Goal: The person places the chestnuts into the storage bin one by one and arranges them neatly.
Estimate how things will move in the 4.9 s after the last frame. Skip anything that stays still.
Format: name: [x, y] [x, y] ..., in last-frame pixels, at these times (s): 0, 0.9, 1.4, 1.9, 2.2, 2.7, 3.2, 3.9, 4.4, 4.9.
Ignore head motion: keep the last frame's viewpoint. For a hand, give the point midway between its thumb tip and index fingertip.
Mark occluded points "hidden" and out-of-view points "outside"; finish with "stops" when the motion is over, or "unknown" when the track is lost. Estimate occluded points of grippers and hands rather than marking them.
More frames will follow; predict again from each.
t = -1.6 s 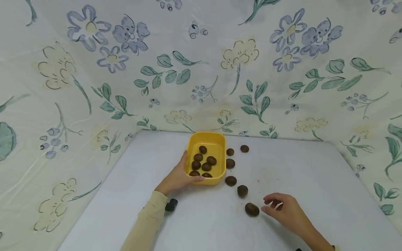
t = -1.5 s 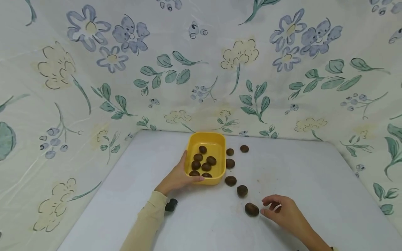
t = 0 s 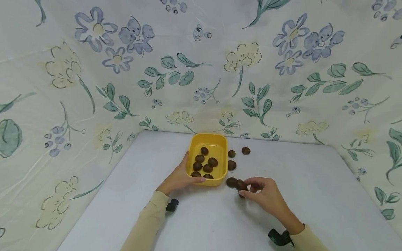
brown chestnut: [241, 186] [219, 166] [216, 168] [214, 171] [213, 172] stops
right hand: [230, 188] [209, 167] [206, 169] [206, 173] [205, 173] [205, 173] [208, 164] [234, 175] [233, 190] [232, 194]

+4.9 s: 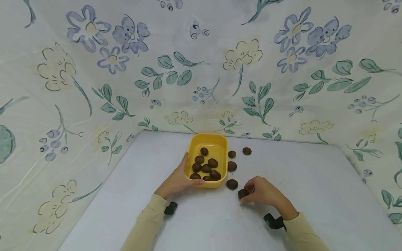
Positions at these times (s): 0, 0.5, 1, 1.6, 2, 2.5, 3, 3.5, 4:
brown chestnut: [243, 195] [242, 194] [242, 187] [238, 175] [229, 169] [216, 167] [212, 167] [210, 169] [207, 170]
right hand: [231, 195] [230, 195] [229, 188] [226, 175] [217, 168] [206, 166] [202, 166] [199, 168] [198, 170]

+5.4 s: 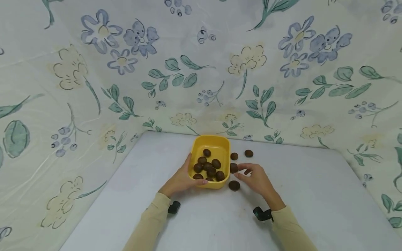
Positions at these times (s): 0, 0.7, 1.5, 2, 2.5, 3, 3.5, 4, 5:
brown chestnut: [234, 185] [234, 185] [234, 185] [234, 184] [235, 177] [236, 169] [235, 165] [219, 163] [210, 169]
right hand: [225, 170] [226, 182] [223, 185] [222, 184] [224, 178] [225, 170] [224, 166] [210, 165] [194, 170]

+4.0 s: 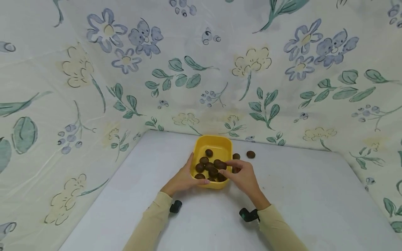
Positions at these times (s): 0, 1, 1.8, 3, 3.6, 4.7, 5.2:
brown chestnut: [220, 165] [211, 170] [207, 172] [202, 175] stops
right hand: [212, 166] [196, 171] [195, 172] [230, 163] [226, 169] [224, 169] [225, 165]

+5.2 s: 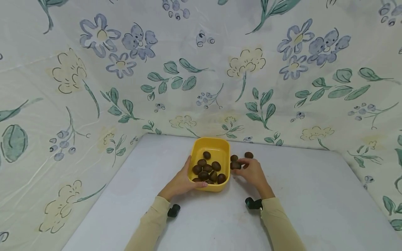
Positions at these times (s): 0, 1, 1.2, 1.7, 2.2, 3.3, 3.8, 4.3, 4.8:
brown chestnut: [236, 166] [230, 158] [229, 159] [223, 163] [220, 167] [214, 171] stops
right hand: [224, 165] [222, 158] [220, 158] [214, 162] [210, 166] [206, 172] [205, 170] [225, 153] [245, 147]

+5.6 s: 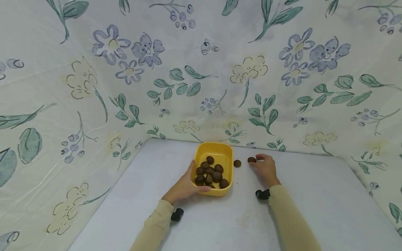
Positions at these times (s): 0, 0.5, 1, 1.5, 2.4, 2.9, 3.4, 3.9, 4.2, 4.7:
brown chestnut: [252, 160] [252, 160] [253, 162] [251, 160] [230, 167] [222, 172] [220, 177] [220, 180] stops
right hand: [243, 159] [241, 161] [241, 162] [239, 159] [220, 166] [211, 172] [209, 178] [207, 180] stops

